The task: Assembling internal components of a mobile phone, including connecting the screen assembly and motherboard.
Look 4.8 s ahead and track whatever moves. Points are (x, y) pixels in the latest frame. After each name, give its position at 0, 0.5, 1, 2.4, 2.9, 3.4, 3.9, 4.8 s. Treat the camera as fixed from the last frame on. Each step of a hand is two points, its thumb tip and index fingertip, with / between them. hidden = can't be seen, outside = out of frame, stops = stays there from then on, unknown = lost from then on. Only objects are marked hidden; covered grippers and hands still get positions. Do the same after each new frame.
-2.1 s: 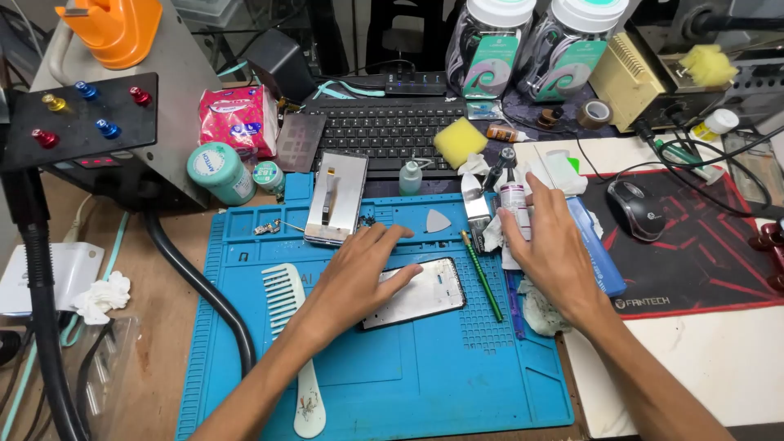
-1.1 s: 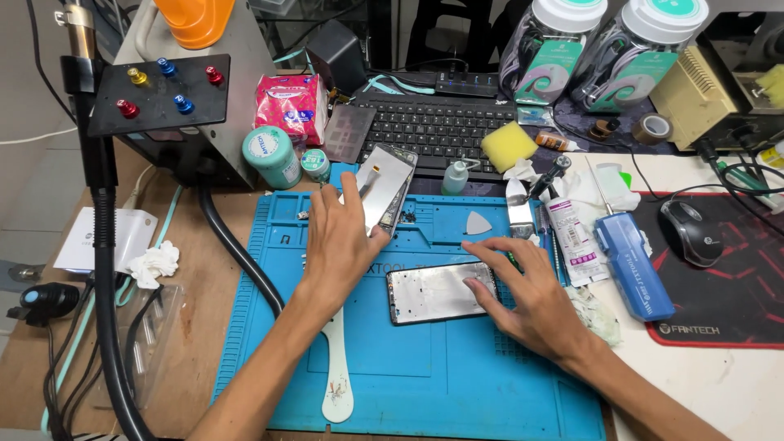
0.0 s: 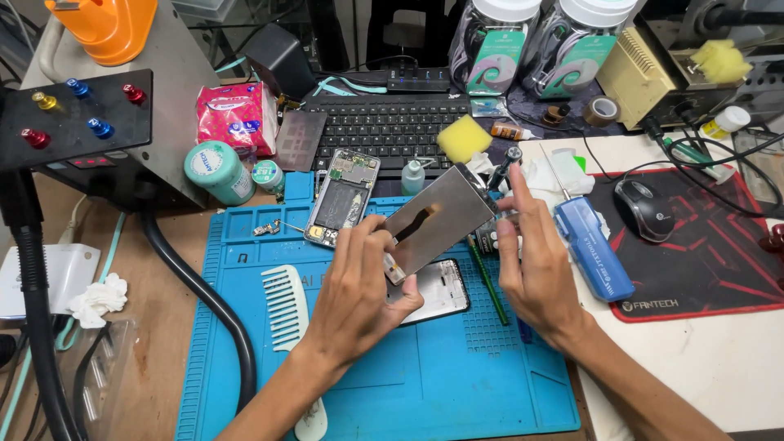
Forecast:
phone screen panel with flex cable: (436, 222) (438, 216) (411, 208) (406, 203) (406, 201) (396, 195) (395, 195) (495, 236)
left hand: (407, 279)/(391, 248) (407, 270)/(396, 251) (388, 256)/(376, 240) (388, 262)/(364, 247) (388, 263)/(363, 250) (379, 257)/(355, 245) (377, 255)/(353, 245) (462, 322)/(429, 279)
right hand: (504, 222)/(517, 169) (431, 289)/(403, 254) (484, 229)/(477, 190) (440, 356)/(447, 271) (437, 345)/(446, 273) (444, 340)/(445, 292) (467, 266)/(471, 260) (474, 277)/(456, 227)

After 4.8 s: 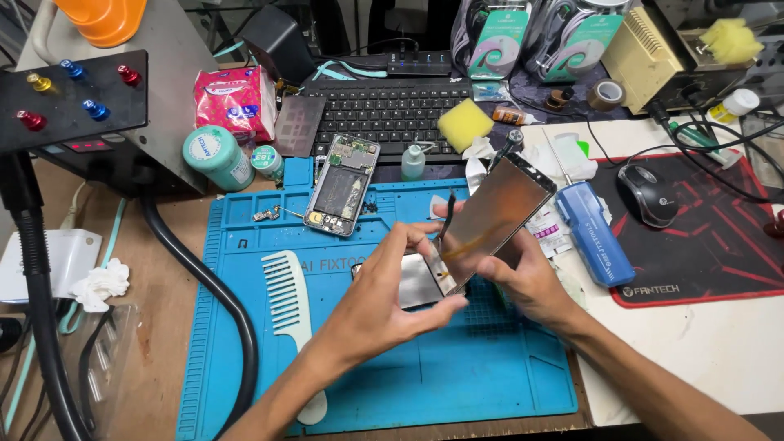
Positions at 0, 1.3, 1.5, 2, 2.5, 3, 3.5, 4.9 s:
phone screen panel with flex cable: (492, 218) (525, 178) (532, 174) (522, 170) (478, 200) (471, 197) (476, 190) (473, 187)
silver phone midframe with black rim: (414, 281) (408, 243) (408, 240) (414, 215) (405, 179) (394, 166) (420, 175) (447, 195)
left hand: (460, 304)/(427, 262) (419, 273)/(398, 208) (426, 273)/(388, 202) (418, 231)/(377, 147) (396, 195)/(412, 136) (387, 189)/(397, 121) (426, 221)/(427, 141) (458, 232)/(457, 158)
right hand: (472, 260)/(455, 211) (557, 192)/(535, 163) (561, 187)/(532, 158) (534, 210)/(531, 154) (477, 256)/(511, 175) (477, 249)/(515, 169) (478, 243)/(521, 158) (467, 247)/(493, 173)

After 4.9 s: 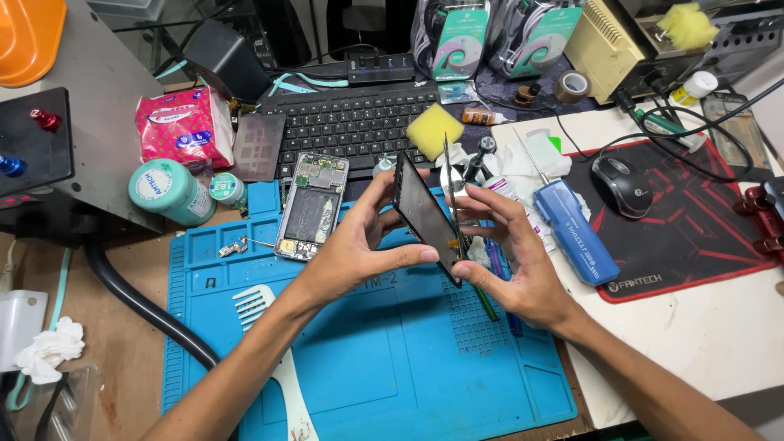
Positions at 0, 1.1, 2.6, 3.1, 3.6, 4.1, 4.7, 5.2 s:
phone screen panel with flex cable: (451, 202) (425, 210) (429, 317) (448, 259) (455, 213) (449, 249) (443, 257) (443, 282)
silver phone midframe with black rim: (425, 218) (416, 212) (423, 312) (444, 254) (456, 204) (449, 244) (443, 257) (443, 280)
left hand: (441, 258)/(431, 176) (443, 263)/(435, 191) (443, 301)/(469, 280) (421, 220)/(450, 216) (413, 207)/(418, 187) (435, 240)/(451, 233) (434, 224)/(444, 215) (444, 253)/(447, 263)
right hand: (451, 266)/(471, 185) (441, 277)/(438, 212) (461, 267)/(447, 246) (492, 219)/(490, 214) (508, 206)/(521, 203) (461, 251)/(460, 239) (458, 249)/(466, 240) (461, 260)/(465, 250)

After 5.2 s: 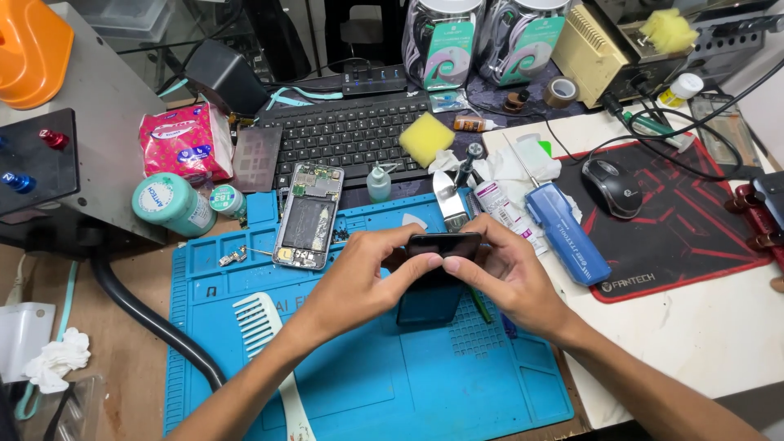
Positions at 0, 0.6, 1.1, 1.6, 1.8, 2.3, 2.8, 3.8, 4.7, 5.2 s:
phone screen panel with flex cable: (434, 284) (434, 290) (429, 307) hidden hidden hidden hidden hidden hidden hidden
silver phone midframe with black rim: (434, 282) (434, 287) (429, 302) (465, 273) (442, 249) (428, 244) (410, 217) (386, 348) (242, 281) (244, 285)
left hand: (432, 256)/(436, 265) (434, 258)/(431, 284) (431, 253)/(425, 286) (456, 284)/(444, 280) (448, 277)/(461, 271) (427, 233)/(428, 202) (415, 217)/(406, 178) (403, 335)/(404, 322) (232, 264)/(226, 243) (232, 265)/(230, 243)
right hand: (451, 262)/(455, 252) (459, 272)/(458, 264) (456, 264)/(450, 258) (482, 280)/(471, 271) (490, 286)/(478, 285) (444, 291)/(437, 304) (431, 259)/(423, 243) (404, 303)/(398, 260) (293, 268)/(289, 252) (282, 267)/(288, 257)

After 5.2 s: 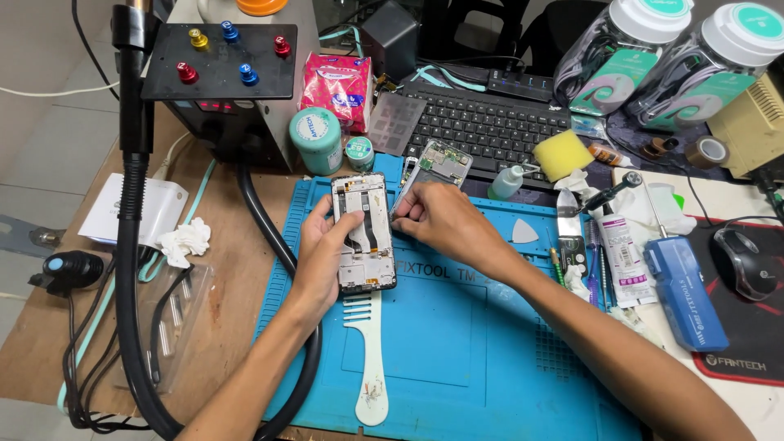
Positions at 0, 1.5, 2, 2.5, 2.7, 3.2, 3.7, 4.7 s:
silver phone midframe with black rim: (364, 233) (473, 281) (465, 281) (461, 283) stops
small green circuit board: hidden (489, 218) (480, 219) (471, 225) (467, 226) (462, 226) stops
left hand: (363, 212)/(362, 191) (489, 246)/(487, 232) (467, 240)/(469, 233) (467, 240)/(476, 236) (464, 241)/(472, 242) (459, 234)/(464, 248) (462, 235)/(457, 256) (454, 230)/(457, 250)
right hand: (398, 229)/(402, 222) (499, 223)/(487, 211) (494, 218)/(483, 212) (489, 223)/(476, 218) (485, 230)/(473, 223) (484, 230)/(475, 226) (476, 235)/(468, 230) (476, 232)/(466, 219)

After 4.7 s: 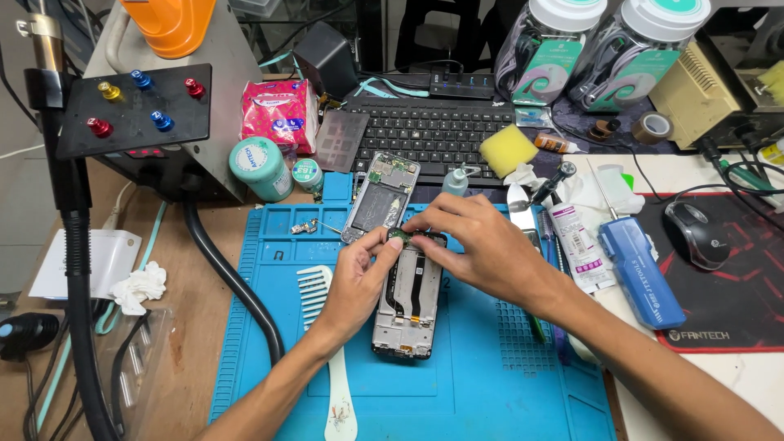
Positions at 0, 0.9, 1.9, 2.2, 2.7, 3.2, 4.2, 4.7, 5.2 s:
silver phone midframe with black rim: (408, 295) (404, 295) (416, 284) (413, 280) (410, 283) (414, 293) stops
small green circuit board: (399, 236) (399, 240) (429, 232) (430, 229) (420, 228) (409, 236) (406, 240) stops
left hand: (399, 242)/(404, 261) (399, 245)/(403, 256) (404, 261)/(417, 241) (404, 247)/(413, 228) (404, 244)/(411, 230) (413, 257)/(422, 243) (409, 251)/(415, 250) (405, 244)/(410, 261) (402, 244)/(412, 256)

